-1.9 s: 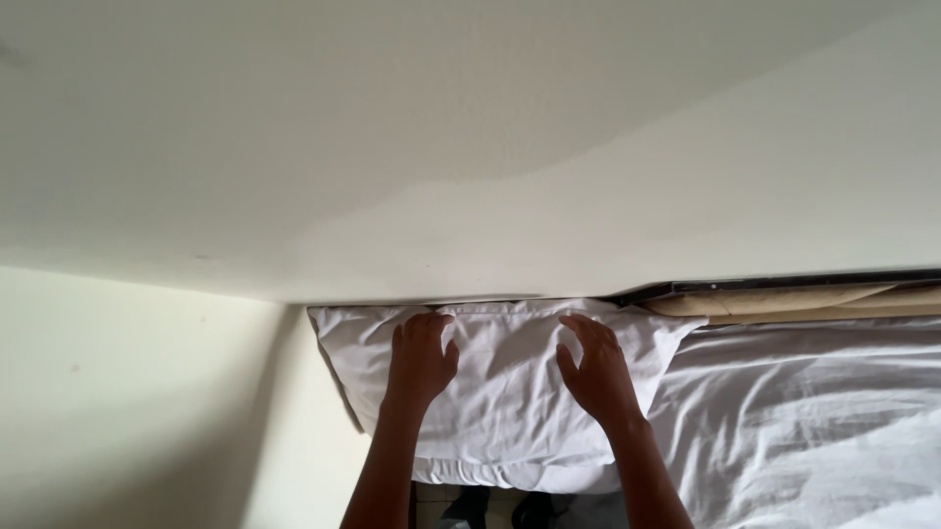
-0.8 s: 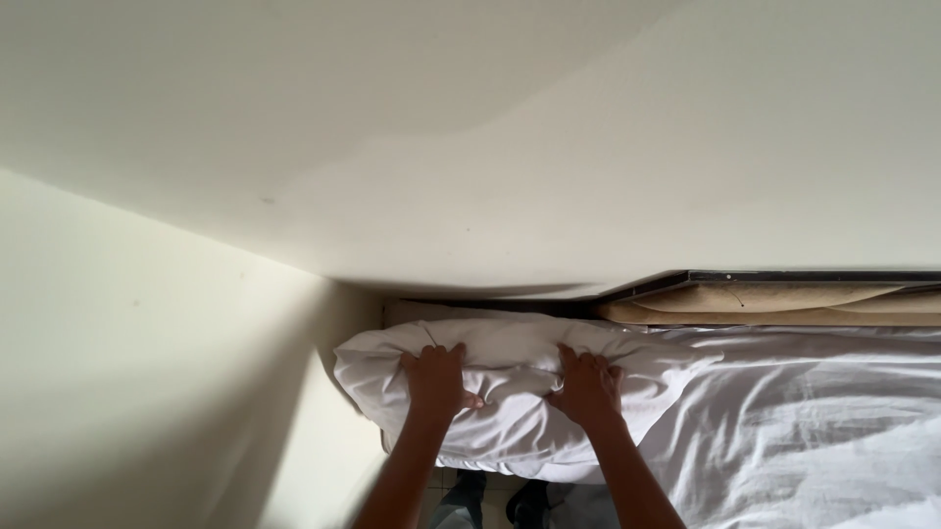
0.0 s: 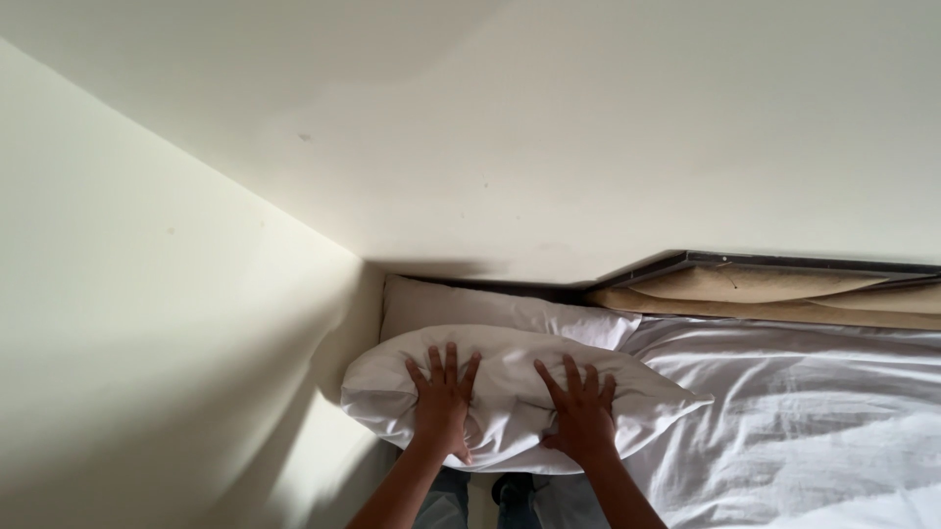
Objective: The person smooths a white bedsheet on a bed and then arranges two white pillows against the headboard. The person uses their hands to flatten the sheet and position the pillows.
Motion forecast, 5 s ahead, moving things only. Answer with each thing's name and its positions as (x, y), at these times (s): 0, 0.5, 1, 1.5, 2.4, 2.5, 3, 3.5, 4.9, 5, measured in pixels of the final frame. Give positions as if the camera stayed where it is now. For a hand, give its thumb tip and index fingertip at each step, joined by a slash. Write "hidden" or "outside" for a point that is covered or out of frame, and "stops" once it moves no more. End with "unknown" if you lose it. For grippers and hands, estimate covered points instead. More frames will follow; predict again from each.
white wrinkled pillow: (515, 394) (510, 401) (511, 413) (586, 455) outside outside outside outside outside outside
left hand: (465, 461)/(473, 353) (461, 417)/(462, 374) (459, 426)/(469, 397) (541, 457)/(559, 413) outside outside outside outside (763, 507)/(791, 510) (772, 506)/(800, 508)
right hand: (542, 445)/(540, 363) (558, 414)/(551, 390) (563, 427)/(547, 407) (641, 493)/(639, 461) outside outside outside outside outside outside

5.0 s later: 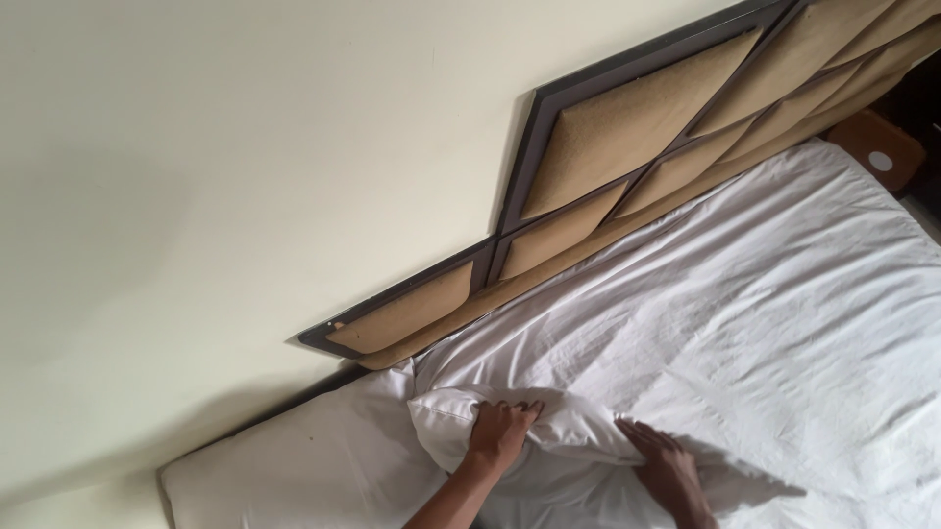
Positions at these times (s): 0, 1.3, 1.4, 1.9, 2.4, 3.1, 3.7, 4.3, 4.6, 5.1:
white wrinkled pillow: (578, 460) (592, 393) (598, 386) (597, 279) (598, 264) (586, 283) stops
left hand: (517, 419)/(539, 401) (521, 411)/(519, 372) (520, 397)/(521, 367) (533, 315)/(527, 306) (542, 294)/(525, 270) (533, 332)/(521, 295) (489, 364)/(484, 323) (415, 471)/(405, 433) (367, 504)/(354, 468) outside/(284, 503)
right hand: (636, 456)/(621, 419) (657, 393)/(633, 358) (661, 374)/(634, 346) (653, 260)/(626, 240) (635, 247)/(622, 224) (607, 301)/(604, 269) (556, 385)/(561, 346) (461, 478)/(461, 434) (425, 503)/(420, 459) (347, 515)/(343, 476)

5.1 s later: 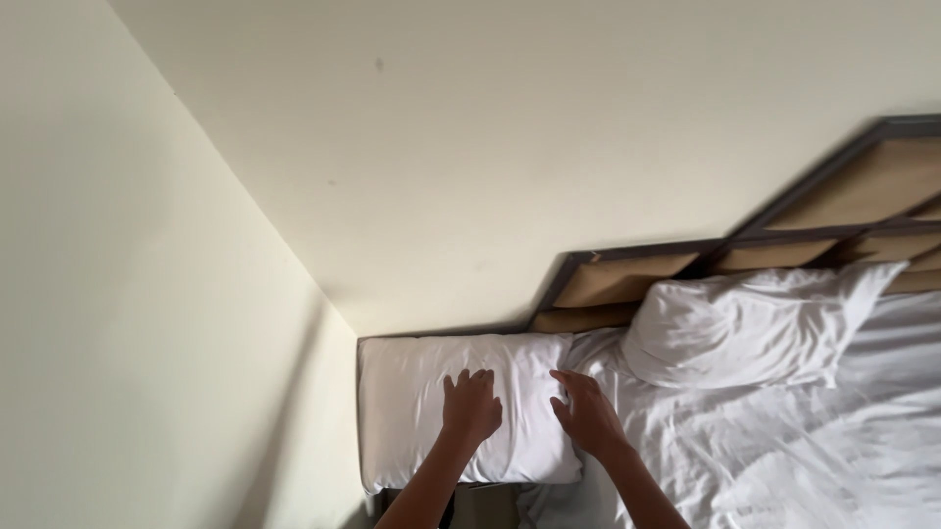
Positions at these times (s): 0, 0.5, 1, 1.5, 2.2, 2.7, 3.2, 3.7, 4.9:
white smooth pillow: (468, 408) (468, 408) (468, 408) (468, 408) (475, 362) (474, 369) (474, 373) (473, 372) (464, 345)
left hand: (496, 403)/(487, 375) (454, 377)/(441, 351) (442, 333)/(429, 317) (431, 312)/(425, 291) (428, 309)/(411, 293) (420, 302)/(406, 292) (418, 302)/(405, 302) (433, 307)/(408, 305) (440, 352)/(413, 322)
right hand: (553, 400)/(554, 371) (508, 357)/(512, 331) (488, 318)/(491, 298) (479, 299)/(479, 281) (463, 296)/(463, 275) (454, 295)/(466, 282) (457, 294)/(470, 286) (454, 305)/(469, 284) (461, 357)/(469, 313)

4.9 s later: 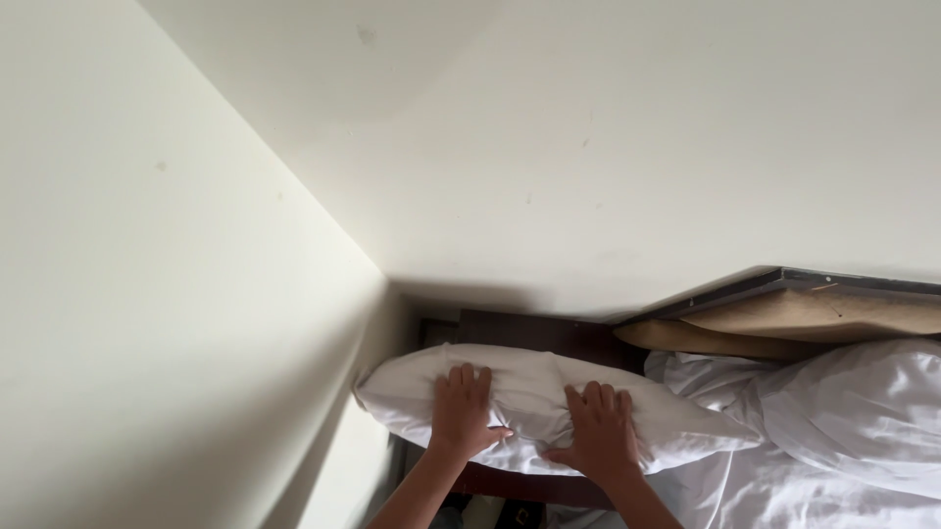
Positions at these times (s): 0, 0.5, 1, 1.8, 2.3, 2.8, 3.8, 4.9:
white smooth pillow: (537, 408) (531, 409) (529, 423) (585, 520) outside outside outside outside
left hand: (510, 433)/(482, 371) (490, 451)/(490, 360) (486, 438)/(492, 399) (525, 512)/(549, 477) outside outside outside outside
right hand: (544, 461)/(573, 388) (543, 444)/(553, 370) (555, 442)/(554, 407) outside outside outside outside unknown

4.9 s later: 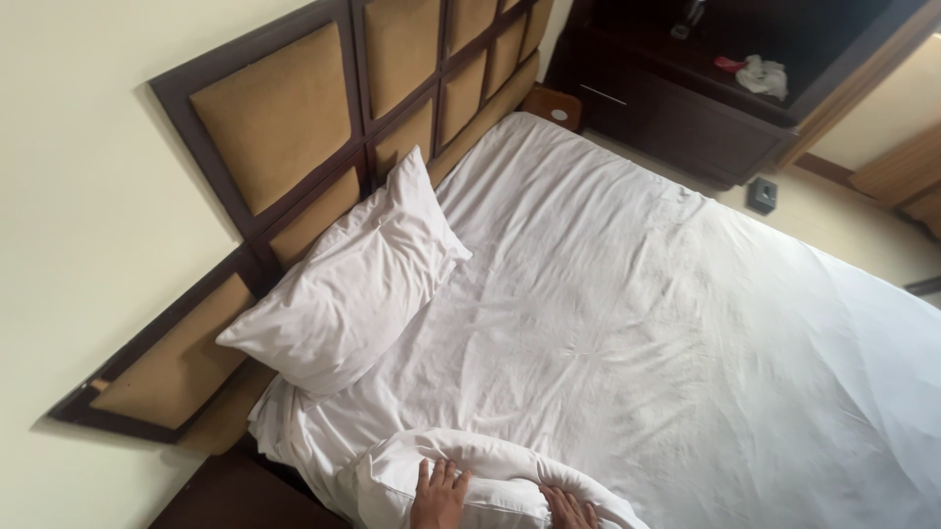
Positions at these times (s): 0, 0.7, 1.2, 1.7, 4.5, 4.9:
white smooth pillow: (497, 488) (505, 494) (498, 495) (500, 489) outside outside
left hand: (461, 492)/(465, 466) outside/(473, 467) outside/(471, 474) (464, 503)/(473, 469) outside/(616, 524) outside

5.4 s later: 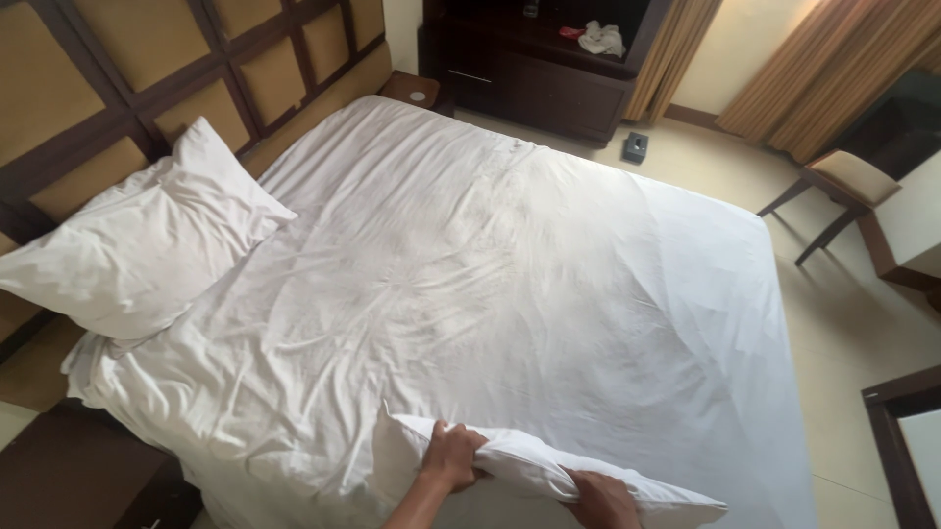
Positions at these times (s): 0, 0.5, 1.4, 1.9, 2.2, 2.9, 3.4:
white smooth pillow: (529, 482) (562, 509) (547, 518) (551, 524) (555, 527) outside outside
left hand: (489, 478)/(485, 455) outside/(521, 476) (512, 528)/(520, 500) outside/(517, 499) outside/(518, 503) outside/(641, 525) outside
right hand: (560, 498)/(559, 469) outside/(597, 488) outside/(593, 510) outside/(589, 518) outside/(586, 520) outside outside

